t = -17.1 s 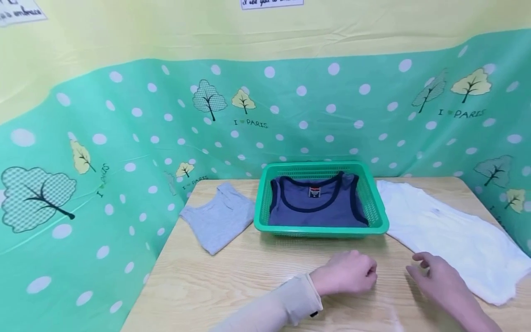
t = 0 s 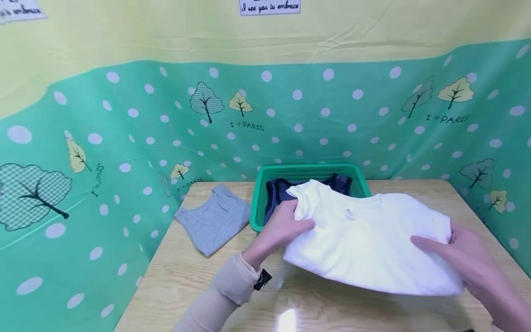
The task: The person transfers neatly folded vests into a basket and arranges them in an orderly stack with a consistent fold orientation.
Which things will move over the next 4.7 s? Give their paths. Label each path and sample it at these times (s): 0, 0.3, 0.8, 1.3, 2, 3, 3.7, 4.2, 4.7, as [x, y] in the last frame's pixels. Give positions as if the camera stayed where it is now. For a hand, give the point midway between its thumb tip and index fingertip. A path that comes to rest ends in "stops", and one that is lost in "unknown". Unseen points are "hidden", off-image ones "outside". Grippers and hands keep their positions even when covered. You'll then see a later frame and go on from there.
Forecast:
white folded vest: [373, 240] [361, 229] [340, 217] [328, 207] [320, 194] [315, 200] stops
left hand: [309, 221] [299, 212] [286, 199] [279, 193] [273, 183] [274, 191] [275, 195] [271, 189] [274, 186]
right hand: [421, 236] [407, 221] [386, 207] [369, 197] [363, 178] [347, 185] [347, 190] [349, 186] [349, 179]

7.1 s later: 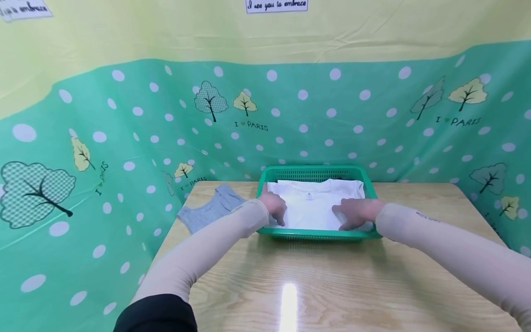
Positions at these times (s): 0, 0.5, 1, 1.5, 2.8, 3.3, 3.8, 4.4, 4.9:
left hand: [279, 225] [279, 224] [288, 207] unknown
right hand: [335, 222] [332, 220] [327, 205] [329, 208] [340, 214] [339, 212] [333, 219] [320, 252] [310, 273]

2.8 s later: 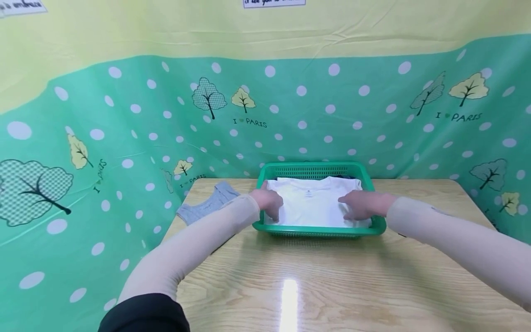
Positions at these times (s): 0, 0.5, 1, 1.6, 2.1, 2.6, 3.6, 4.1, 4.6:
left hand: [275, 217] [286, 215] [298, 226] [299, 256] [295, 271] [286, 273] [268, 271] [256, 270] [238, 262]
right hand: [339, 211] [338, 209] [332, 217] [318, 250] [308, 270] [304, 271] [290, 271] [285, 271] [282, 270]

